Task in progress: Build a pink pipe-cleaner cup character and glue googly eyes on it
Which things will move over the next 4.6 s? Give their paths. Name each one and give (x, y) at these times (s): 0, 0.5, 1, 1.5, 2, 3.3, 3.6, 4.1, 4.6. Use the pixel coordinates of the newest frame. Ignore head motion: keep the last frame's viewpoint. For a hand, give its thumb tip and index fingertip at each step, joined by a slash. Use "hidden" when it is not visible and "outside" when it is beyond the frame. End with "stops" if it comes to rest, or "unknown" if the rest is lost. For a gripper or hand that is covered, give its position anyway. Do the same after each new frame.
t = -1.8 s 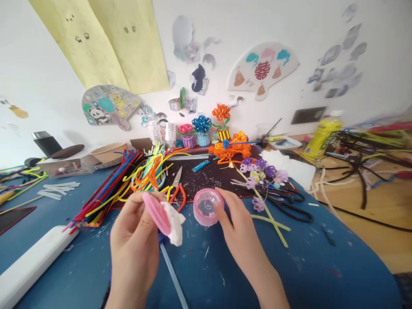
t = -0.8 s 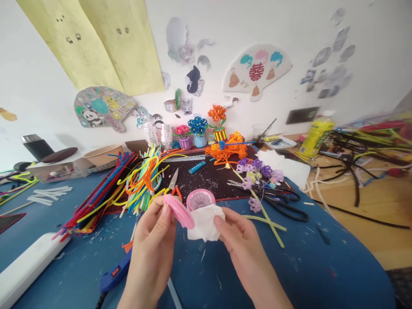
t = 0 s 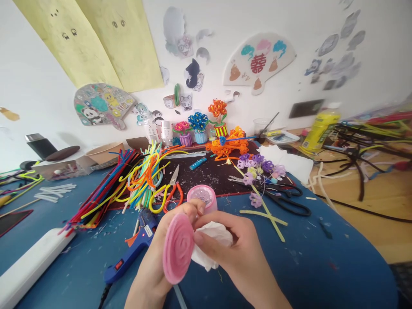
pink coiled pipe-cleaner disc: (178, 248) (166, 255) (173, 187) (185, 182) stops
white tissue wad: (211, 243) (217, 242) (220, 217) (215, 222) (199, 204) (199, 201) stops
left hand: (196, 212)/(190, 228) (186, 210)/(183, 229) (164, 186)/(160, 186) (208, 223)/(209, 220) (196, 197)/(196, 192) (193, 197)/(205, 201) (184, 206)/(208, 202) (185, 201)/(200, 195) (194, 195)/(195, 193)
right hand: (189, 240)/(192, 237) (200, 227)/(202, 237) (222, 211)/(215, 192) (213, 219)/(208, 203) (197, 196)/(196, 197) (196, 224)/(200, 177) (196, 223)/(199, 177) (195, 222)/(194, 187) (194, 225)/(194, 184)

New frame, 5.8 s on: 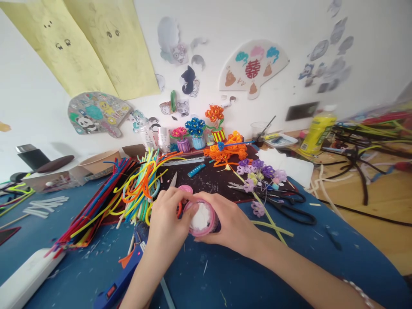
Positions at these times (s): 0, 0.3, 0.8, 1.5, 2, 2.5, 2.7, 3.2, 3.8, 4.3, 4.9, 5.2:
left hand: (193, 204)/(194, 204) (198, 202)/(191, 201) (188, 222)/(191, 214) (185, 221)/(189, 210) (187, 219)/(191, 212) (196, 227)/(197, 223) (195, 224)/(198, 228) (199, 222)/(204, 223) (203, 220)/(208, 223) (190, 208)/(195, 207) (195, 212)/(195, 224) (195, 206)/(197, 213)
right hand: (196, 241)/(194, 199) (197, 240)/(196, 208) (196, 238)/(203, 214) (196, 236)/(197, 207) (196, 234)/(198, 208) (199, 231)/(202, 216) (197, 232)/(202, 215) (199, 231)/(202, 214) (202, 229)/(208, 214) (203, 235)/(202, 201) (203, 236)/(199, 201) (203, 236)/(199, 200)

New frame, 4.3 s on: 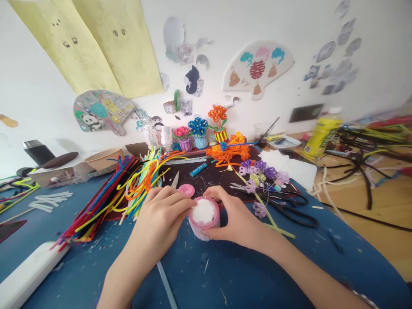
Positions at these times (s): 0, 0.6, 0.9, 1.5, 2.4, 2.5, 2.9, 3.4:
white tissue wad: (203, 211) (205, 212) (201, 207) (171, 239) (233, 210) (233, 211) (229, 212) (227, 215)
blue hot glue gun: (132, 263) (132, 263) (132, 263) (132, 263) (136, 266) (133, 267) (139, 248) (165, 231)
left hand: (192, 206)/(197, 205) (197, 210)/(197, 222) (197, 204)/(199, 211) (165, 252)/(175, 243) (133, 275)/(128, 256) (129, 280)/(123, 258) (133, 273)/(137, 256) (166, 244)/(165, 260)
right hand: (204, 233)/(204, 200) (204, 234)/(201, 199) (204, 234)/(201, 198) (192, 241)/(186, 222) (233, 213)/(234, 209) (232, 214)/(233, 209) (231, 214)/(227, 210) (229, 216)/(224, 216)

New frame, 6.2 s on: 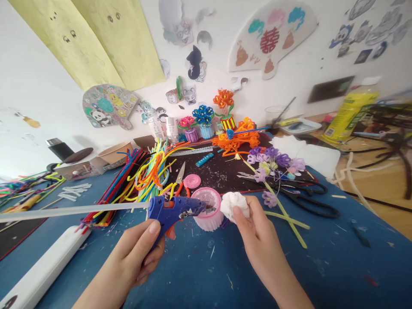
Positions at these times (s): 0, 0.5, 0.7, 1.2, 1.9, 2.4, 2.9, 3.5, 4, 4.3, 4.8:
white tissue wad: (234, 206) (234, 206) (234, 206) (233, 206) (233, 206) (233, 208) (220, 192) (199, 195) (202, 200) stops
blue hot glue gun: (169, 212) (169, 207) (169, 208) (168, 236) (162, 234) (134, 250) (124, 257) (125, 239) stops
left hand: (165, 219)/(163, 245) (172, 214)/(167, 241) (172, 220)/(165, 246) (171, 243)/(177, 231) (155, 250)/(167, 229) (126, 272)/(121, 240) (126, 254)/(124, 227) (186, 196)/(194, 196) (190, 196)/(199, 199) (186, 205)/(201, 206) (188, 208)/(200, 209)
right hand: (235, 206)/(231, 207) (234, 207)/(230, 208) (235, 207)/(230, 207) (234, 206)/(231, 208) (233, 208)/(229, 203) (236, 210)/(233, 206) (228, 197)/(223, 195) (204, 197)/(202, 194) (211, 194)/(204, 200) (219, 193)/(204, 202) (212, 215)/(207, 193)

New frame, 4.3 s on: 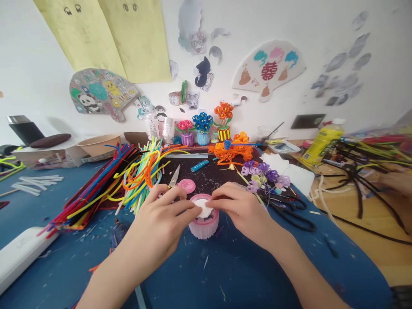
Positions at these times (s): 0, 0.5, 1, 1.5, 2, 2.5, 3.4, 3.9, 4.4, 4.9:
left hand: (190, 210)/(203, 213) (195, 214)/(202, 216) (178, 209)/(193, 210) (180, 214)/(192, 216) (182, 212)/(197, 208) (185, 226)/(209, 211) (187, 213)/(206, 210) (185, 212)/(207, 213) (197, 206)/(207, 213) (200, 207)/(208, 213)
right hand: (220, 201)/(204, 209) (211, 223)/(208, 200) (211, 224)/(206, 207) (210, 224)/(206, 206) (209, 227)/(204, 200) (200, 233)/(197, 206) (199, 233)/(197, 203) (199, 235)/(198, 204) (200, 234)/(197, 204) (202, 242)/(192, 207)

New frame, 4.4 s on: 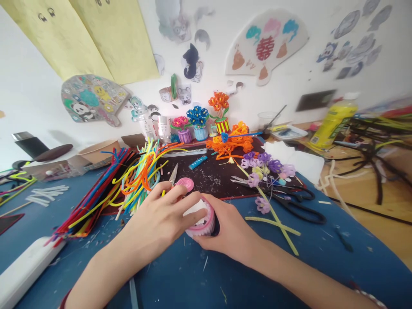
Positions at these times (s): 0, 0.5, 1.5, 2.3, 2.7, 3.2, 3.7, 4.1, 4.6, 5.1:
white tissue wad: (198, 212) (196, 216) (195, 220) (197, 220) (200, 219) (201, 223) (201, 222) (202, 224) (203, 228) (204, 229)
pink pipe-cleaner cup: (200, 220) (198, 223) (196, 226) (199, 225) (200, 224) (202, 227) (202, 228) (202, 230) (203, 232) (204, 232)
left hand: (189, 209)/(203, 215) (192, 209)/(203, 214) (166, 219)/(198, 210) (159, 225)/(195, 212) (171, 230)/(198, 215) (168, 237)/(195, 215) (168, 254)/(193, 223) (175, 255)/(195, 225) (174, 267)/(191, 229) (174, 261)/(192, 226)
right hand: (196, 237)/(191, 206) (199, 244)/(187, 210) (199, 249)/(188, 209) (195, 249)/(194, 212) (192, 257)/(199, 208) (192, 260)/(196, 216) (189, 272)/(195, 215) (190, 272)/(196, 217) (193, 268)/(198, 222) (193, 270)/(202, 222)

